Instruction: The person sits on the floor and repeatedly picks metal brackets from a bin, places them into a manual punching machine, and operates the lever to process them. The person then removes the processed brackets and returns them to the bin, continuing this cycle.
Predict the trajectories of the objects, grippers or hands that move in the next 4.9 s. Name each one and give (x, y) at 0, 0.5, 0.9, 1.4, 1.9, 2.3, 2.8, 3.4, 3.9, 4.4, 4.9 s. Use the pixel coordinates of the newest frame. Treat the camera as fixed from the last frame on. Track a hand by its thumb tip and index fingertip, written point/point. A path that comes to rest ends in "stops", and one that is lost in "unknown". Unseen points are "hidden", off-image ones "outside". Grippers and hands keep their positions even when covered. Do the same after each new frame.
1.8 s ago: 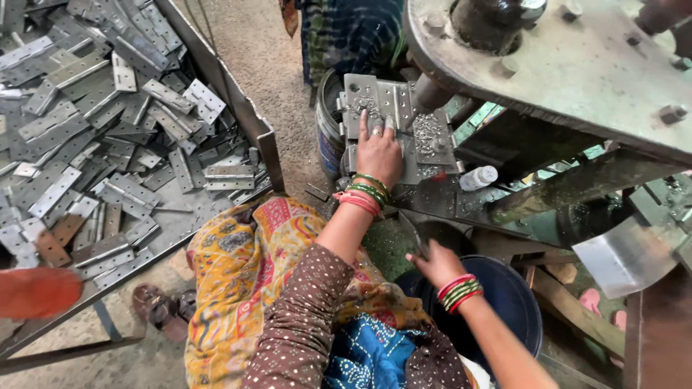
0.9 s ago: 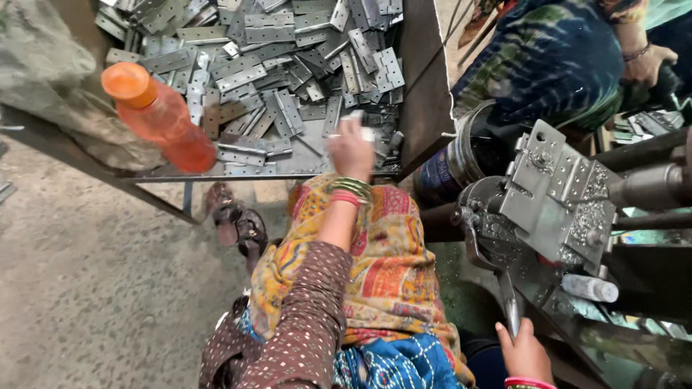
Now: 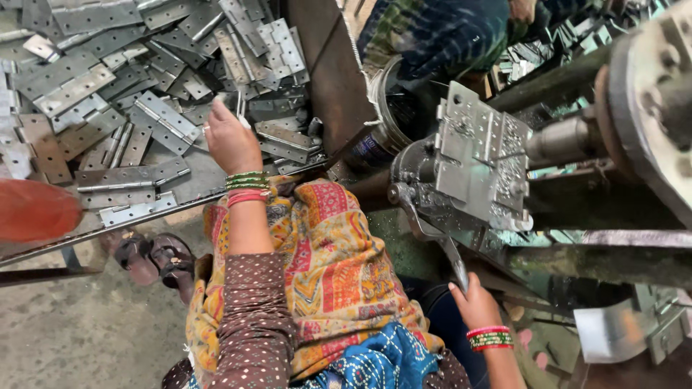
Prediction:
metal press lever handle: (455, 263) (451, 265) (453, 264) (457, 270) (434, 270) (443, 260) (428, 254) (438, 258) (446, 259) (439, 267) (435, 261)
steel hinge bracket: (238, 108) (291, 111) (481, 183) (487, 194) (489, 178) (485, 170) (473, 168) (475, 164) (475, 164) (499, 164) (506, 155)
left hand: (238, 124)/(216, 102) (313, 123)/(292, 97) (466, 182)/(485, 160) (480, 224)/(482, 199) (490, 210)/(478, 188) (468, 203)/(467, 188) (459, 190)/(462, 174) (468, 183)/(462, 174) (468, 192)/(457, 188) (487, 194)/(480, 184) (490, 194)/(489, 180)
right hand: (450, 285)/(466, 281) (449, 288)/(463, 286) (450, 288)/(465, 284) (453, 291)/(466, 288) (430, 284)/(441, 281) (438, 282)/(451, 284) (431, 280)/(436, 281) (440, 284)/(448, 285) (438, 279)/(447, 283) (433, 285)/(441, 287) (430, 278)/(436, 278)

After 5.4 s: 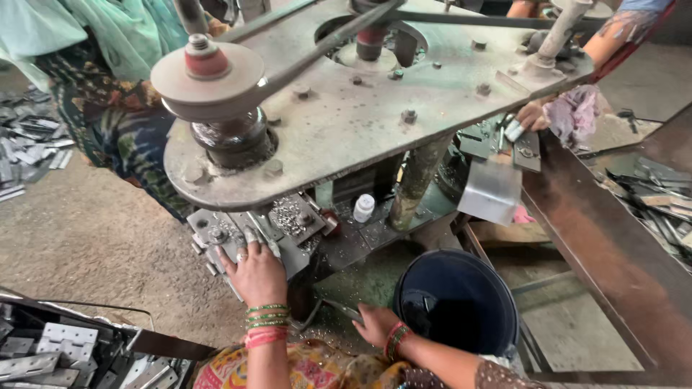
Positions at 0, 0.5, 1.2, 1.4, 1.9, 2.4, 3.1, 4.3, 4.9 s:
metal press lever handle: (344, 310) (338, 307) (345, 306) (350, 300) (350, 300) (348, 288) (347, 292) (339, 300) (341, 300)
steel hinge bracket: (255, 229) (250, 229) (247, 226) (244, 213) (245, 210) (248, 209) (273, 244) (271, 252) (266, 240)
left hand: (265, 249)/(259, 242) (259, 248)/(256, 247) (256, 245)/(252, 239) (262, 246)/(264, 248) (261, 238)/(260, 240) (263, 242)/(263, 241) (292, 272)/(290, 265) (284, 282)/(274, 269) (278, 264)/(273, 263)
right hand: (354, 321)/(362, 316) (353, 324)/(366, 314) (358, 320)/(366, 314) (357, 316)/(365, 304) (357, 313)/(369, 303) (360, 310)/(372, 299) (355, 309)/(367, 293) (350, 321)/(360, 303) (352, 318)/(359, 305)

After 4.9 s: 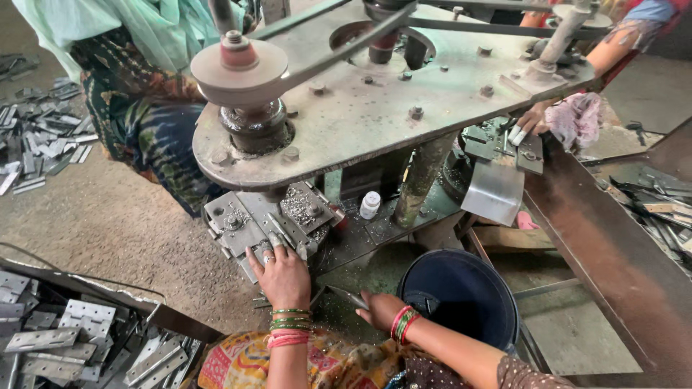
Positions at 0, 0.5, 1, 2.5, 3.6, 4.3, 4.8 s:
metal press lever handle: (349, 296) (348, 300) (360, 296) (360, 297) (353, 307) (364, 296) (369, 261)
steel hinge bracket: (281, 232) (285, 236) (285, 238) (285, 220) (271, 215) (270, 196) (270, 196)
left hand: (292, 255)/(287, 254) (300, 263)/(290, 261) (302, 268)/(304, 276) (296, 254)/(292, 250) (282, 244)/(279, 241) (288, 263)/(276, 245) outside
right hand: (360, 314)/(366, 302) (358, 318)/(365, 310) (368, 306)/(375, 293) (368, 313)/(376, 304) (363, 323)/(370, 308) (371, 309)/(376, 297) (386, 279)/(389, 263)

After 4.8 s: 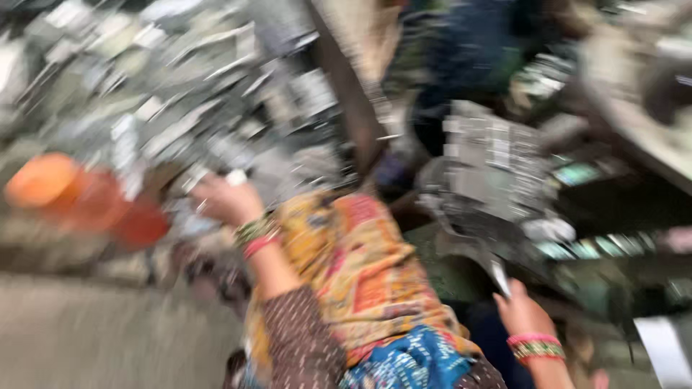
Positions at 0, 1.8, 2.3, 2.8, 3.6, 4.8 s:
metal press lever handle: (497, 270) (488, 270) (482, 270) (479, 273) (471, 271) (461, 274)
steel hinge bracket: hidden (307, 131) (499, 188) (505, 185) stops
left hand: (229, 179)/(202, 174) (305, 139)/(290, 120) (487, 212)/(493, 182) (491, 208)/(489, 193) (488, 209)/(490, 190) (490, 204)/(487, 186)
right hand: (496, 295)/(511, 289) (499, 299)/(503, 296) (496, 298)/(498, 295) (476, 297)/(491, 297) (466, 295)/(481, 299) (454, 296)/(470, 298)

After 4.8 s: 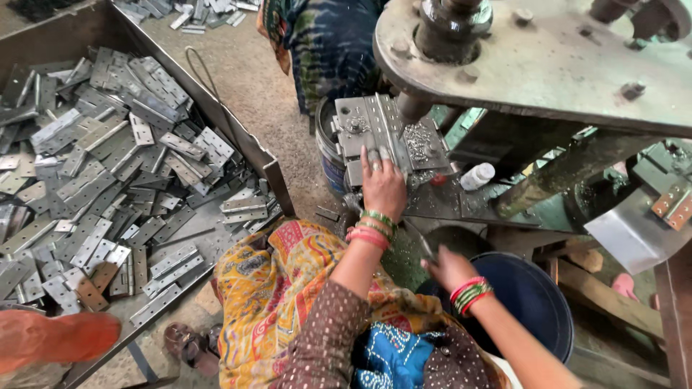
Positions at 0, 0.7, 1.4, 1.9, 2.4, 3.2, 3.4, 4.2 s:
metal press lever handle: (419, 240) (417, 232) (418, 245) (420, 235) (422, 241) (422, 237) (418, 239) (407, 247)
steel hinge bracket: (391, 149) (384, 127) (381, 119) (382, 128) (408, 186) (390, 158) (386, 151) (382, 140)
left hand: (394, 172)/(386, 158) (386, 155)/(380, 144) (383, 146)/(379, 146) (388, 162)/(384, 160) (414, 184)/(412, 175) (394, 182)/(387, 168) (391, 174)/(383, 164) (385, 163)/(378, 154)
right hand: (422, 262)/(438, 257) (421, 259)/(437, 258) (418, 263)/(433, 262) (422, 257)/(439, 248) (420, 254)/(433, 249) (420, 255)/(436, 249) (417, 259)/(431, 255) (409, 262)/(420, 259)

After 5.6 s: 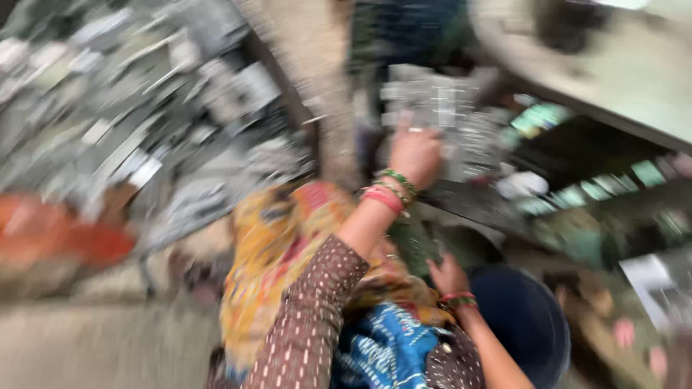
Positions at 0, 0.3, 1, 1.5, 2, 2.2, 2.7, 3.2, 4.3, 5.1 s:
metal press lever handle: (430, 244) (447, 230) (454, 239) (441, 237) (448, 241) (448, 240) (428, 249) (434, 250) (442, 239) (448, 246)
steel hinge bracket: (198, 185) (198, 185) (209, 180) (393, 128) (440, 160) (441, 144) (443, 143) (441, 134) (448, 107) (449, 180)
left hand: (436, 153)/(436, 155) (271, 159)/(268, 152) (201, 190)/(199, 184) (393, 161)/(397, 143) (444, 181)/(436, 165) (449, 169)/(437, 151) (445, 167)/(439, 149) (445, 158)/(437, 146) (441, 150)/(437, 145) (448, 205)/(451, 187)
right hand: (430, 260)/(442, 256) (442, 254)/(455, 259) (445, 259)/(458, 264) (437, 260)/(455, 264) (441, 256)/(459, 257) (439, 256)/(459, 258) (426, 263)/(438, 260) (430, 266)/(444, 268) (436, 264)/(454, 269) (440, 261)/(456, 263)

